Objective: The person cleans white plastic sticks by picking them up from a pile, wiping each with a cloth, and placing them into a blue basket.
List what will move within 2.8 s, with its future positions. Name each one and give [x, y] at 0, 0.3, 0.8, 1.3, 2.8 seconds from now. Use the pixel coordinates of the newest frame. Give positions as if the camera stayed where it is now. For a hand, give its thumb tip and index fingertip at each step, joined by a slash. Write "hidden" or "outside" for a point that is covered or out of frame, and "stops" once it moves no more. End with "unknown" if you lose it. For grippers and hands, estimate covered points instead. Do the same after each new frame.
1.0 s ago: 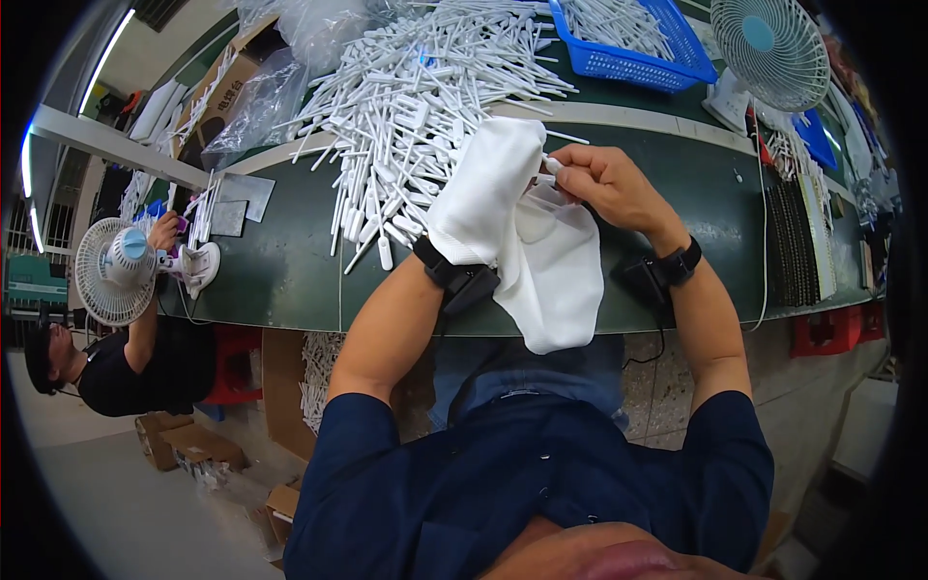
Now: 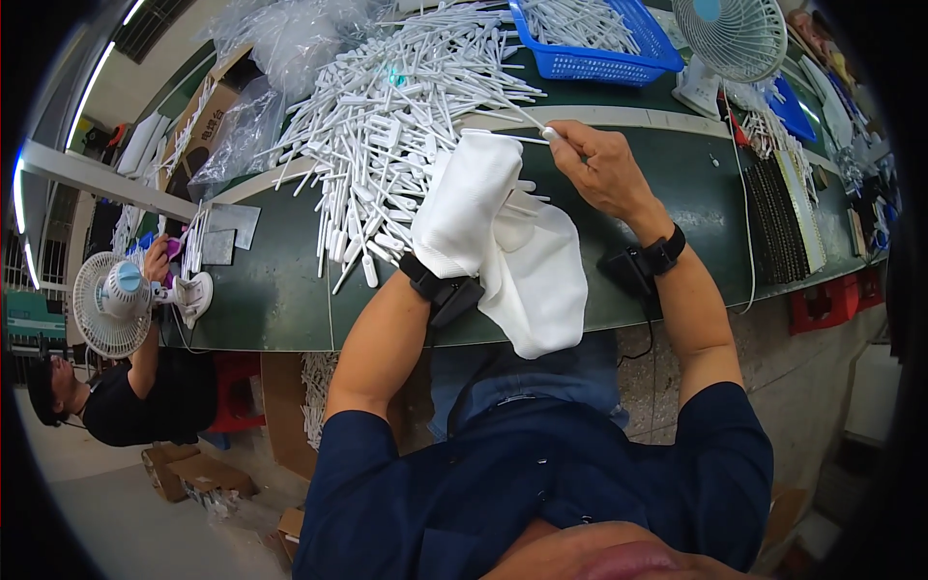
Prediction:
white cloth: [497, 239] [510, 240] [531, 229] [538, 215] [488, 224]
white plastic stick: [532, 120] [527, 103] [264, 138] hidden hidden
left hand: [512, 164]/[517, 158] [537, 187]/[536, 182] [536, 188]/[545, 185] [544, 176]/[560, 168] [511, 157]/[504, 171]
right hand: [556, 145]/[548, 130] [543, 127]/[536, 108] [281, 148]/[291, 153] [213, 133]/[224, 135] [558, 141]/[557, 137]

